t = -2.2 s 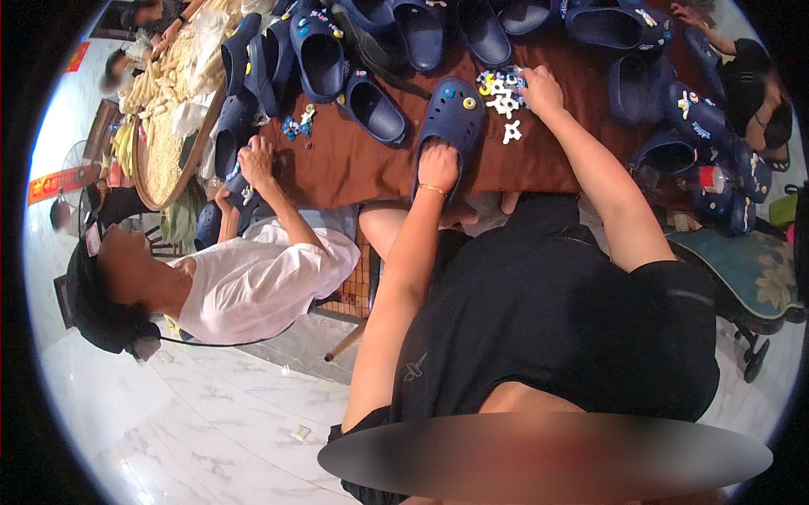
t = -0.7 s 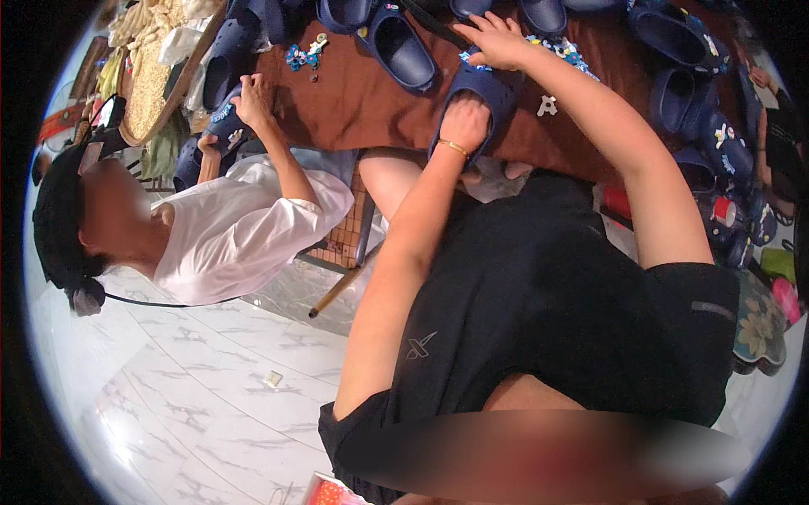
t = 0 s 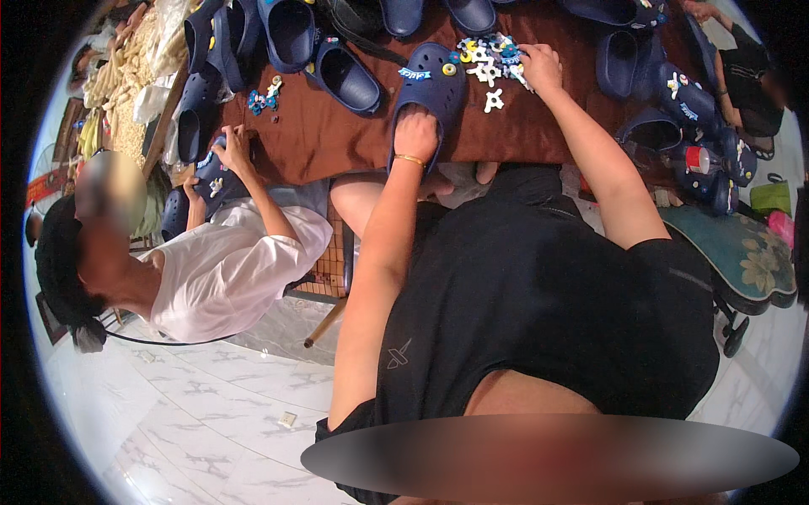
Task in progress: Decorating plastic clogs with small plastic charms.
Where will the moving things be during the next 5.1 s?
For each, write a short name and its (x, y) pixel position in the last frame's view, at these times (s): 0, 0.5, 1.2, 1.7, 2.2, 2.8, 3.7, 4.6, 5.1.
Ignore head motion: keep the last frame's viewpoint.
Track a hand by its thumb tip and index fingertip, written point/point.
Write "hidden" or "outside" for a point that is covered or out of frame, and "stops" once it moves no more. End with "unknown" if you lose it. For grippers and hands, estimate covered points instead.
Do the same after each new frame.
navy plastic clog: (426, 96) (426, 96) (427, 99) (427, 98) (429, 98) (426, 98) (427, 100) (423, 98) (362, 24)
blue lettering charm: (415, 73) (414, 73) (418, 74) (419, 77) (420, 73) (416, 70) (417, 74) (413, 70) (334, 4)
round blue charm: hidden (503, 43) (449, 51) (434, 51) (430, 49) (426, 56) (425, 59) (421, 57) hidden
white cartoon figure charm: (494, 100) (494, 100) (494, 100) (494, 100) (494, 100) (490, 100) (451, 99) (446, 96) (379, 16)
left hand: (431, 125)/(429, 128) (431, 123)/(427, 128) (434, 126)/(432, 129) (435, 127)/(433, 130) (436, 123)/(434, 127) (434, 124)/(432, 127) (435, 124)/(432, 129) (431, 125)/(429, 126) (350, 58)/(349, 60)
right hand: (523, 58)/(523, 47) (502, 56)/(501, 47) (454, 52)/(454, 47) (434, 57)/(434, 42) (433, 52)/(432, 38) (498, 109)/(497, 93) (457, 95)/(459, 97) (464, 106)/(466, 108) (473, 116)/(472, 118)

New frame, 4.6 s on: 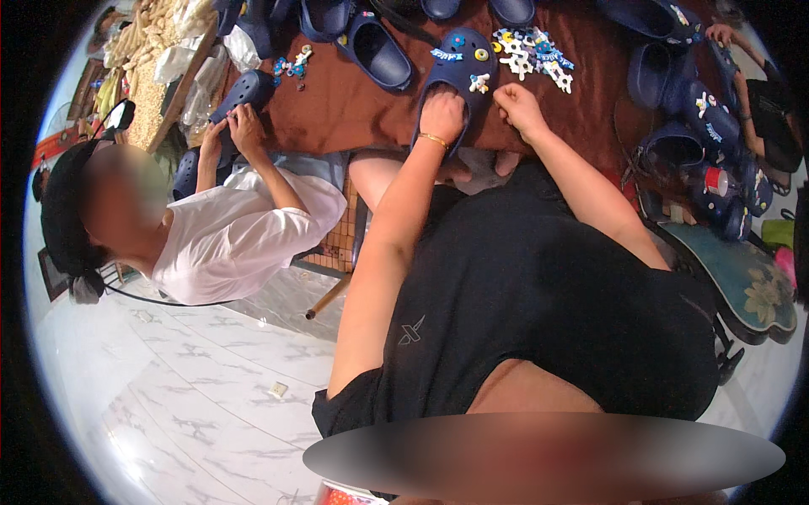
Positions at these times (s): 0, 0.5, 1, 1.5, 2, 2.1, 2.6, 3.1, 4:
navy plastic clog: (455, 82) outside outside (422, 1) (413, 7) stops
navy plastic clog: (650, 15) (650, 15) (650, 15) (634, 20) (481, 101) (475, 103) (469, 105) (468, 109) (475, 102)
blue lettering charm: (447, 54) outside outside outside stops
white cartoon figure charm: (479, 83) outside outside outside stops
left hand: (460, 110)/(458, 111) (387, 34)/(385, 36) (390, 34)/(393, 12) (432, 78)/(437, 55) (481, 133)/(488, 121) (471, 135)/(473, 123) (480, 134)/(467, 131) (475, 142)/(460, 138) (479, 131)/(468, 130)
right hand: (495, 95)/(497, 98) (503, 107)/(502, 109) (629, 45)/(638, 40) (632, 36)/(657, 38) (496, 140)/(500, 112) (493, 143)/(490, 125) (533, 85)/(527, 67) (493, 56)/(481, 40) (494, 75)/(517, 64)

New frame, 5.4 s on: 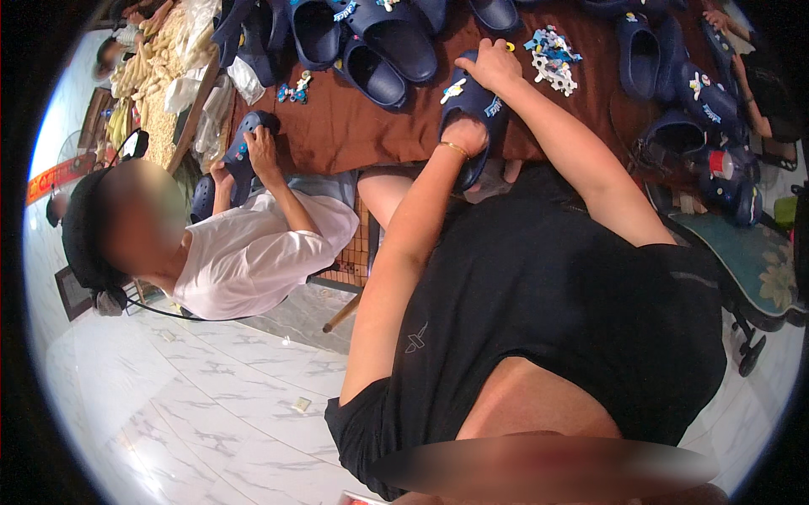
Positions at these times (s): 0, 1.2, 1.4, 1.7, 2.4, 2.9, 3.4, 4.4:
round yellow charm: (509, 47) hidden hidden (499, 59) (474, 63) (471, 62) (482, 69) (477, 66)
right hand: (463, 61)/(489, 47) (507, 48)/(506, 41) (518, 43)/(516, 40) (504, 56)/(496, 50) (488, 66)/(489, 57) (487, 70)/(500, 69) (529, 52)/(530, 49) (499, 76)/(509, 71)

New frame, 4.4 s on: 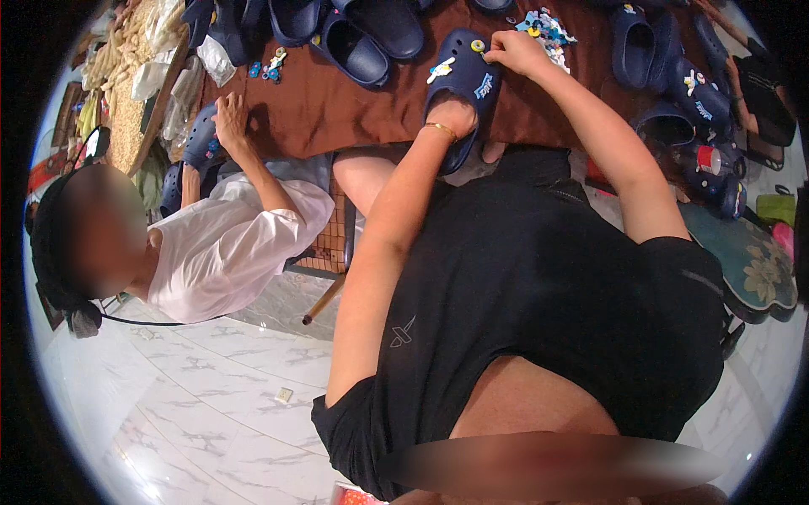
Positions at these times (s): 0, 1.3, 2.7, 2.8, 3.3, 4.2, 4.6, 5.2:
right hand: (489, 57)/(500, 51) (487, 61)/(501, 46) (523, 48)/(524, 41) (511, 40)/(514, 35) (459, 45)/(461, 38) (476, 52)/(462, 48) (540, 25)/(535, 19) (515, 28)/(520, 23)

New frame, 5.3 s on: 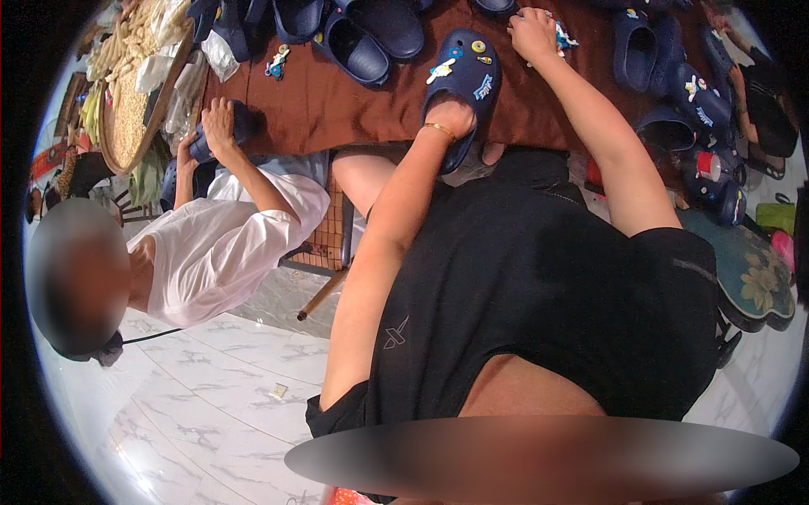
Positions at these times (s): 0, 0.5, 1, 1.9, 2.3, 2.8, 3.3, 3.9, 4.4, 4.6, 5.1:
navy plastic clog: (461, 92) (463, 90) (460, 92) (467, 92) (459, 90) (598, 26) (658, 34) stops
navy plastic clog: hidden hidden hidden hidden hidden hidden hidden hidden outside outside (503, 41)
round yellow charm: (478, 47) (477, 48) (475, 49) (484, 45) (468, 37) outside hidden hidden hidden hidden hidden
small dark and gold charm: (485, 59) (487, 59) (483, 60) (491, 59) (476, 48) (645, 8) hidden hidden hidden hidden hidden
small dark red charm: hidden (462, 37) (460, 39) (465, 41) (448, 37) outside hidden hidden hidden hidden hidden
left hand: (471, 118)/(463, 120) (473, 116)/(465, 119) (470, 118)/(463, 121) (476, 115)/(468, 118) (467, 108)/(458, 109) (589, 119)/(600, 89) outside/(639, 492) unknown
right hand: (515, 29)/(518, 24) (465, 37)/(466, 31) (458, 41)/(459, 36) (494, 31)/(497, 30) (484, 142)/(496, 130) (587, 69)/(596, 62) (650, 60)/(673, 62) outside outside outside (488, 108)/(481, 94)

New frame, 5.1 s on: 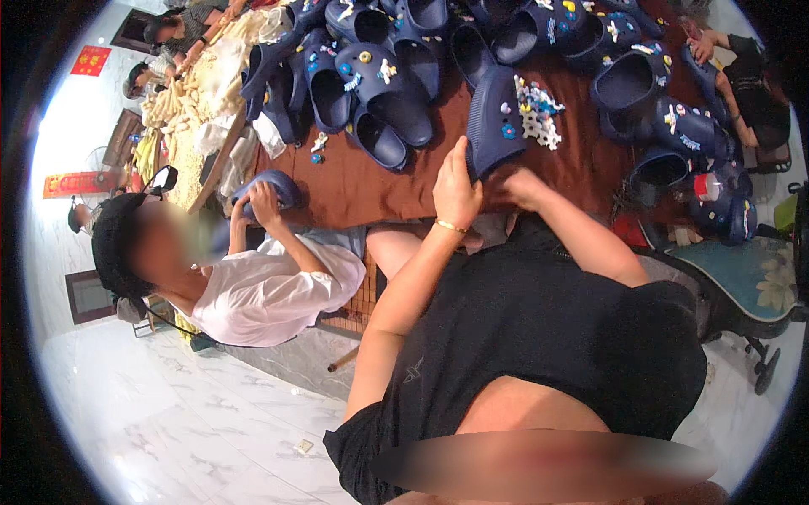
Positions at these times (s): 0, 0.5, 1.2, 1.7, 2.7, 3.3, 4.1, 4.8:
navy plastic clog: (496, 121) (484, 149) (492, 151) (503, 145) (475, 156) stops
white cartoon figure charm: (520, 87) (498, 113) hidden hidden (535, 106) (489, 118) stops
left hand: (474, 182)/(462, 140) (470, 200)/(465, 166) (489, 202)/(469, 164) (500, 197)/(481, 159) (478, 180)/(480, 170) (486, 176)/(480, 180) stops
right hand: (494, 183)/(488, 172) (487, 131)/(498, 127) (504, 107)/(505, 122) (533, 102)/(530, 106) (537, 107)/(536, 103) (498, 121)/(491, 114) (504, 124)/(496, 116) (534, 132)/(534, 129)

